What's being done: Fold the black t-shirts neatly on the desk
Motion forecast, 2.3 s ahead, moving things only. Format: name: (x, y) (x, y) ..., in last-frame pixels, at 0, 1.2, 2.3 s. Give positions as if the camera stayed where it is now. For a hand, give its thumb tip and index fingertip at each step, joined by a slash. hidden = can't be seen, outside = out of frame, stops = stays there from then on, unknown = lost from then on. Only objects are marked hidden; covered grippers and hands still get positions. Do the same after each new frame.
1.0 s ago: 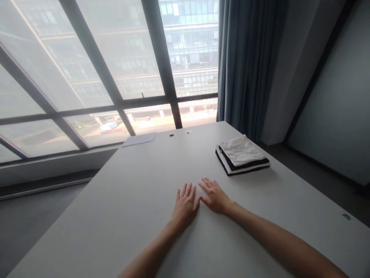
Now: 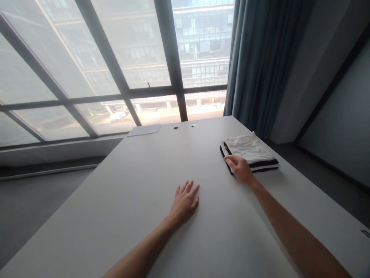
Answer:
off-white t-shirt: (249, 148) (248, 144) (176, 190)
left hand: (196, 198)/(199, 185) (225, 138)/(226, 138) (140, 167)/(142, 161)
right hand: (228, 160)/(224, 159) (277, 155)/(274, 150) (219, 181)/(215, 181)

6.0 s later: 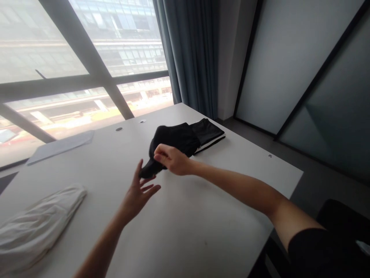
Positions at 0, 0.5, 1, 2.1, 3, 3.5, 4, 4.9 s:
black t-shirt with white and yellow print: (172, 142) (81, 197) (8, 242) outside stops
plain black t-shirt: (207, 131) (207, 131) (207, 131) (199, 134) (176, 144) (36, 240) outside hidden
white t-shirt: (209, 144) (209, 144) (209, 144) (209, 144) (209, 144) (209, 144) (209, 144) (198, 137)
left hand: (155, 184)/(141, 160) outside (42, 235)/(14, 220) (128, 196)/(130, 187) (144, 201)/(137, 184) (46, 197)/(8, 190) unknown
right hand: (151, 157)/(156, 159) (163, 177)/(161, 178) (169, 187)/(166, 188) (197, 134)/(196, 136) (163, 162)/(162, 163) (157, 192)/(152, 194) (179, 176)/(176, 178) (203, 138)/(204, 138)

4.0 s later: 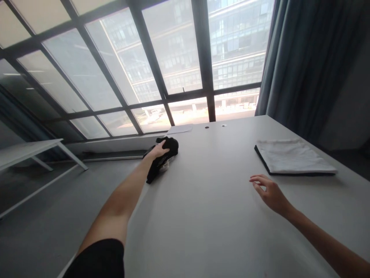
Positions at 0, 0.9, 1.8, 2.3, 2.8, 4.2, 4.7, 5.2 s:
plain black t-shirt: (187, 161) (171, 150) (171, 150) (171, 150) (171, 150) (171, 150) hidden hidden
white t-shirt: (294, 157) (288, 153) (236, 184) (185, 156) (165, 148) (162, 155) stops
black t-shirt with pink lettering: (265, 164) (265, 164) (265, 164) (265, 164) (265, 164) (222, 161) (160, 136) (167, 154)
right hand: (256, 182)/(250, 182) (294, 158)/(294, 159) (216, 178)/(213, 179) (246, 178)/(243, 179) (248, 180)/(244, 181) (233, 180)/(230, 177) (242, 194)/(236, 190) (247, 197)/(241, 195)

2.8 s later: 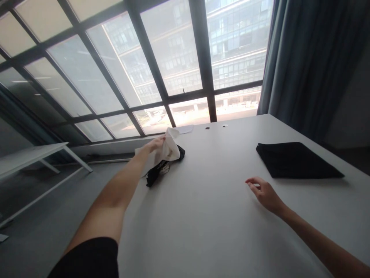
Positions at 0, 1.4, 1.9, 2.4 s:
white t-shirt: (164, 151) (159, 158) stops
black t-shirt with pink lettering: (296, 161) (223, 163) (158, 139) (166, 158)
left hand: (169, 132)/(168, 136) (190, 153)/(190, 155) (140, 102)/(145, 106) (163, 151)/(153, 144)
right hand: (249, 183)/(245, 184) (233, 183)/(230, 180) (243, 198)/(237, 194) (248, 201)/(242, 199)

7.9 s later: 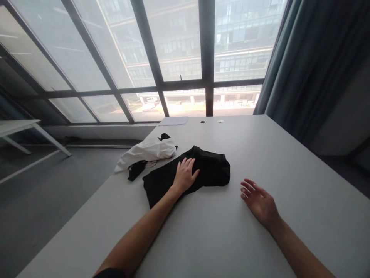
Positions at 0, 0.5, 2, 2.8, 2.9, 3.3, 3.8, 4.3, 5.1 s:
black t-shirt with pink lettering: (186, 174) (185, 173) (224, 171) (237, 212) (237, 211) (236, 208) (236, 205) (230, 176) (242, 179)
left hand: (200, 170)/(199, 161) (196, 171)/(194, 160) (194, 165)/(192, 157) (194, 275)/(213, 255) (199, 236)/(209, 228) (196, 177)/(194, 168) (202, 175)/(200, 165) (216, 163)/(215, 156) (216, 201)/(228, 201)
right hand: (253, 184)/(248, 180) (235, 183)/(232, 179) (280, 162)/(278, 162) (337, 202)/(329, 203) unknown

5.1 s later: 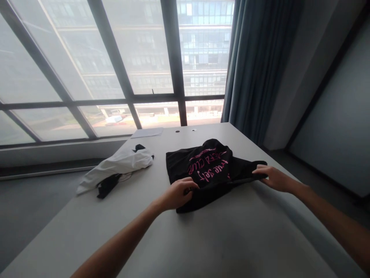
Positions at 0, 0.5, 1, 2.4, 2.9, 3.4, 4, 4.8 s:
black t-shirt with pink lettering: (209, 171) (222, 197) (223, 200) (217, 208) (219, 206) (222, 207) (206, 209) (205, 206)
left hand: (190, 193)/(200, 190) (220, 254)/(230, 250) (212, 204)/(213, 190) (146, 219)/(142, 212) (123, 244)/(125, 231) (161, 228)/(163, 209) (158, 230)/(162, 210) (160, 227)/(166, 209)
right hand: (260, 178)/(252, 177) (272, 202)/(264, 197) (249, 183)/(246, 173) (315, 196)/(315, 195) (298, 196)/(295, 190) (292, 192)/(294, 195) (297, 186)/(295, 184) (308, 189)/(307, 187)

